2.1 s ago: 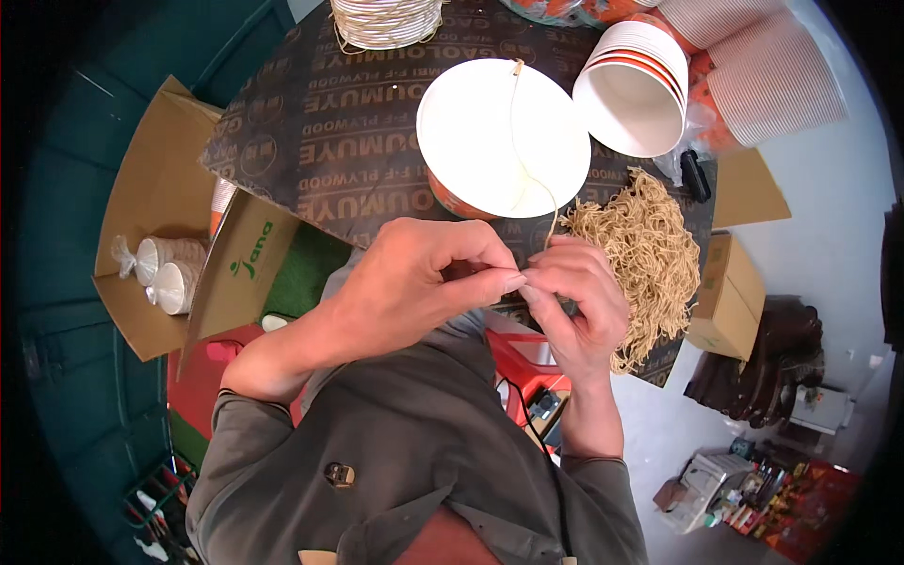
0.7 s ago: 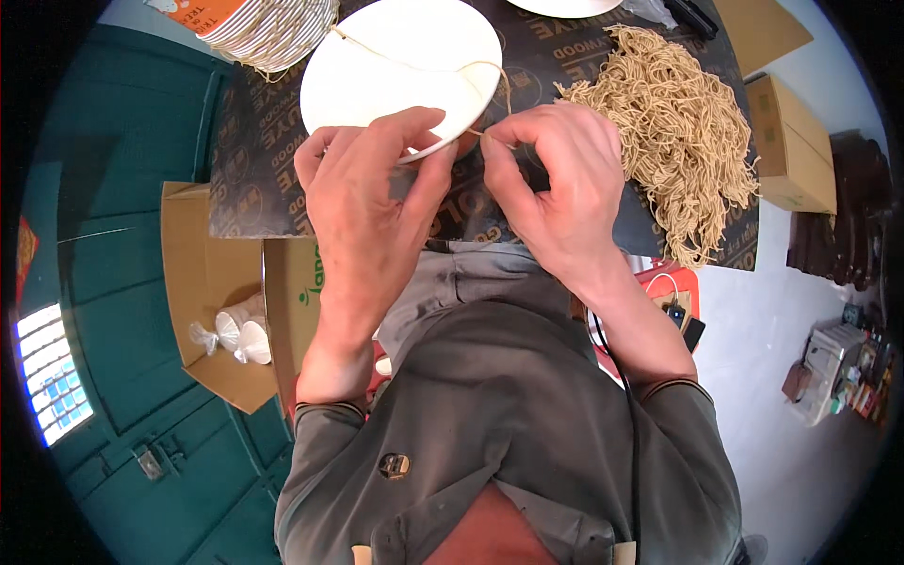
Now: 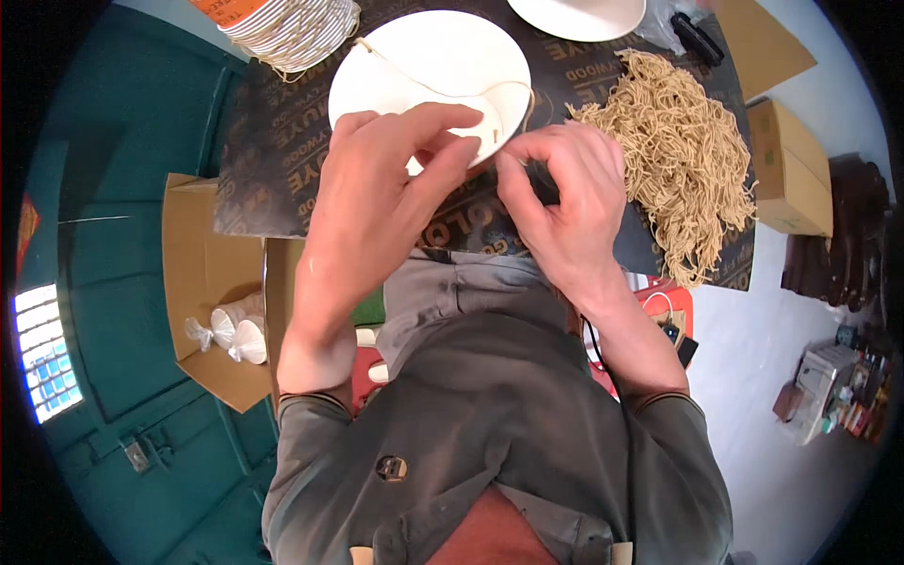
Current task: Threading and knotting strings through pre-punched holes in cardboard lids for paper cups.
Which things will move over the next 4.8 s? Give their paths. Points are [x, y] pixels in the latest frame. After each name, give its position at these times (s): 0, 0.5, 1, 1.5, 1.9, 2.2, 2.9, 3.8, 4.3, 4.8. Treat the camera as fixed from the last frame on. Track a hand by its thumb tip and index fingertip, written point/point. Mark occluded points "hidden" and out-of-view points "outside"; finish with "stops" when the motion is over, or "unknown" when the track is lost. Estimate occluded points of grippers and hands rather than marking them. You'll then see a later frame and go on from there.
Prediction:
orange paper bucket with white inside: [429, 92] [426, 125] stops
tan twine string: [466, 95] [504, 83] [525, 103] [540, 84] [530, 103] [534, 111] [533, 115] [375, 117] [527, 118] [525, 113]
left hand: [467, 151]/[464, 123] [489, 140]/[479, 140] [484, 124]/[485, 123] [503, 113]/[510, 107] [514, 110]/[516, 122] [514, 113]/[514, 111] [527, 118]/[528, 128] [534, 139]/[535, 128] [517, 133]/[522, 112] [521, 128]/[520, 111]
right hand: [507, 160]/[516, 156] [515, 160]/[529, 157] [545, 153]/[544, 135] [553, 127]/[561, 118] [543, 138]/[538, 114] [557, 122]/[554, 90] [552, 118]/[548, 106] [555, 146]/[559, 122] [533, 143]/[538, 135] [538, 135]/[530, 116]

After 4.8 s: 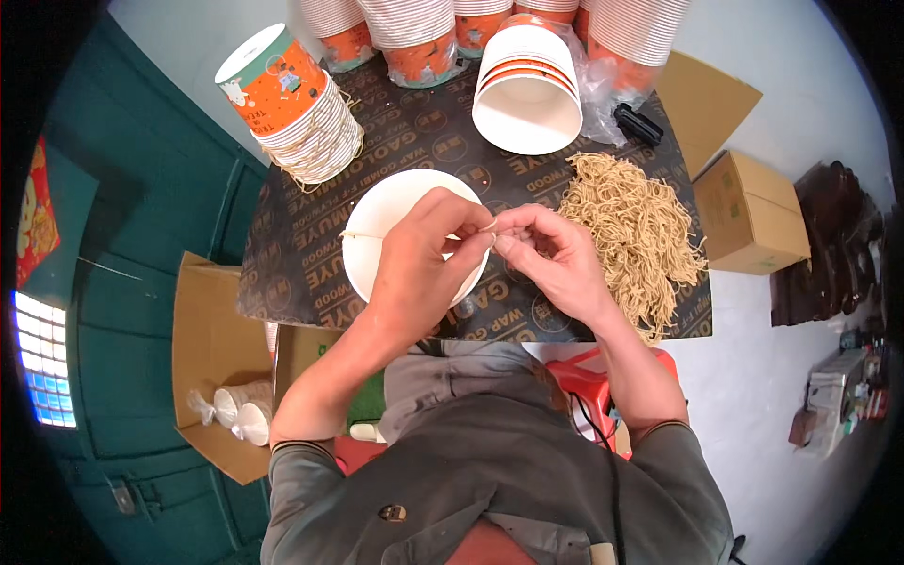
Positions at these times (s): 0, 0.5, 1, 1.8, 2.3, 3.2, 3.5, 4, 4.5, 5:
orange paper bucket with white inside: [417, 242] [417, 242] [417, 242] [417, 242] [428, 243] [438, 210] [441, 209] [450, 212] stops
tan twine string: [489, 226] [494, 234] [483, 250] [499, 258] [433, 229] [433, 217] [452, 204] [460, 210] [459, 216] [458, 217]
left hand: [486, 238]/[484, 225] [486, 248]/[487, 239] [468, 239]/[467, 242] [480, 234]/[479, 202] [496, 266]/[462, 292] [478, 259]/[473, 251] [472, 259]/[468, 254] [483, 276]/[479, 268] stops
right hand: [499, 242]/[494, 228] [507, 243]/[503, 246] [513, 271]/[510, 275] [522, 262]/[518, 257] [524, 266]/[520, 267] [490, 280]/[492, 275] [501, 272]/[507, 264] [501, 260]/[506, 251] stops

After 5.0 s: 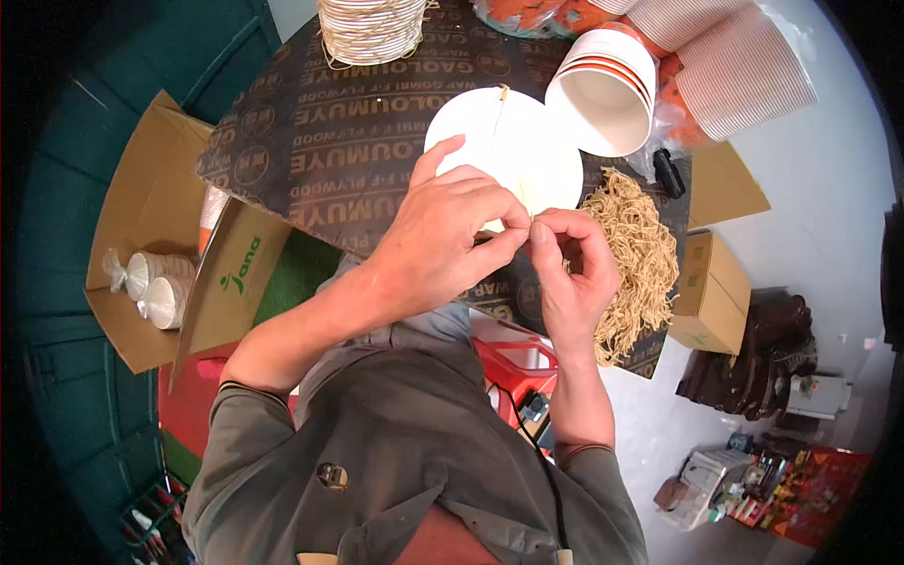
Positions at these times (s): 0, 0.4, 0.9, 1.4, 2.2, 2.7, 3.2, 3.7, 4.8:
tan twine string: [508, 169] [506, 167] [509, 172] [506, 176] [502, 176] [498, 179] [504, 182] [507, 198] [523, 190]
left hand: [509, 239]/[507, 231] [507, 234]/[508, 226] [502, 234]/[506, 226] [504, 234]/[510, 224] [504, 233]/[508, 227] [504, 239]/[520, 221] [493, 229]/[512, 222] [484, 241]/[506, 226] [497, 242]/[498, 238]

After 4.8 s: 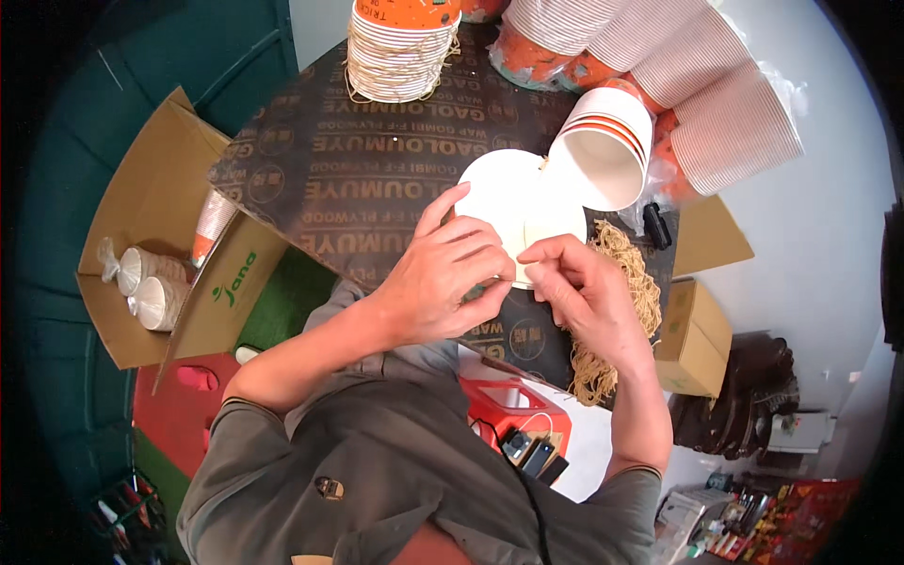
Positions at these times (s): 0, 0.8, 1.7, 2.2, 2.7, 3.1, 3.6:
orange paper bucket with white inside: [520, 222] [531, 247] [498, 135] [472, 40] outside outside outside
tan twine string: [525, 240] [574, 231] [526, 161] hidden hidden hidden hidden
left hand: [498, 286]/[500, 282] [502, 301]/[487, 293] [432, 201]/[440, 181] [375, 1]/outside outside outside outside
right hand: [532, 275]/[528, 263] [602, 174]/[607, 194] [610, 156]/[591, 155] [489, 168]/[595, 34] outside outside outside

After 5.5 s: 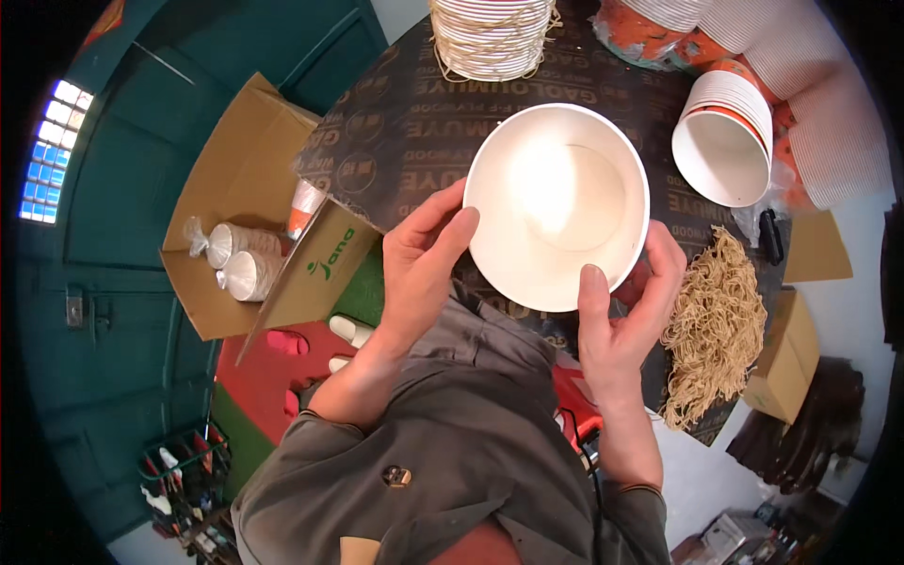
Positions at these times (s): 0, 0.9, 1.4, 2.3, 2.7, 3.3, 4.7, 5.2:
orange paper bucket with white inside: [557, 208] [577, 223] [575, 247] [566, 256] [546, 256] [565, 182] [571, 183] [558, 184]
left hand: [469, 208]/[475, 178] [497, 171]/[503, 151] [559, 164]/[588, 129] [551, 183]/[561, 168] [550, 185]/[564, 170] [506, 160]/[510, 132] [532, 204]/[550, 198] [541, 214]/[556, 207]
right hand: [582, 269]/[642, 219] [652, 262]/[685, 207] [623, 195]/[599, 172] [631, 190]/[594, 182] [654, 220]/[604, 175] [536, 253]/[579, 170] [565, 225]/[569, 202] [565, 233]/[573, 219]

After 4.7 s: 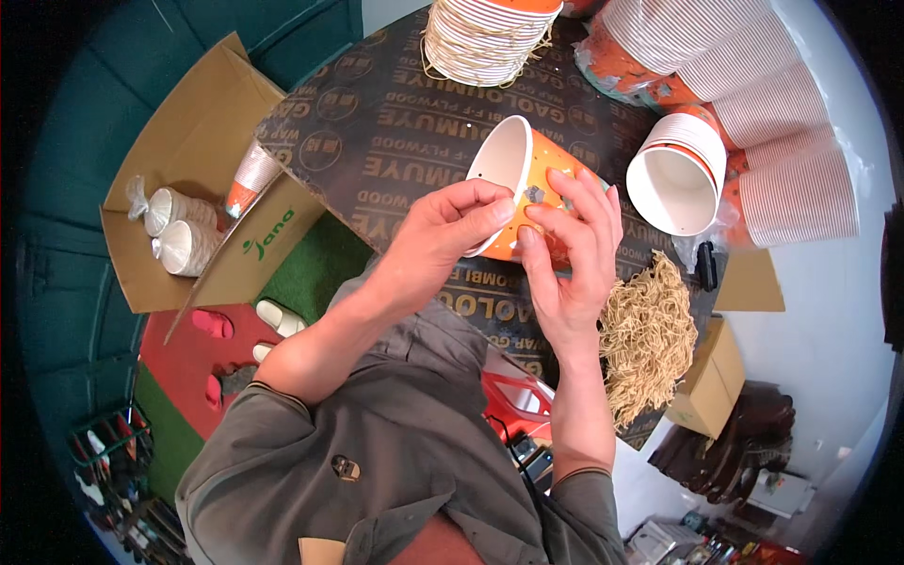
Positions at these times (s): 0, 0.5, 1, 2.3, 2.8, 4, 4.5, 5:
orange paper bucket with white inside: [534, 194] [524, 192] [518, 184] [547, 174] stops
tan twine string: hidden hidden hidden [700, 300] hidden [551, 329] [541, 305] [573, 273]
left hand: [497, 207]/[513, 204] [508, 217]/[521, 214] [491, 231]/[500, 206] [545, 267]/[565, 252] [580, 338]/[620, 282] [494, 347]/[499, 354] [441, 334]/[438, 342] [487, 330]/[493, 322]
right hand: [524, 231]/[534, 211] [525, 239]/[536, 226] [508, 235]/[526, 220] [709, 302]/[707, 296] [840, 296]/[837, 277] [604, 310]/[603, 306] [639, 290]/[644, 289] [493, 344]/[502, 299]

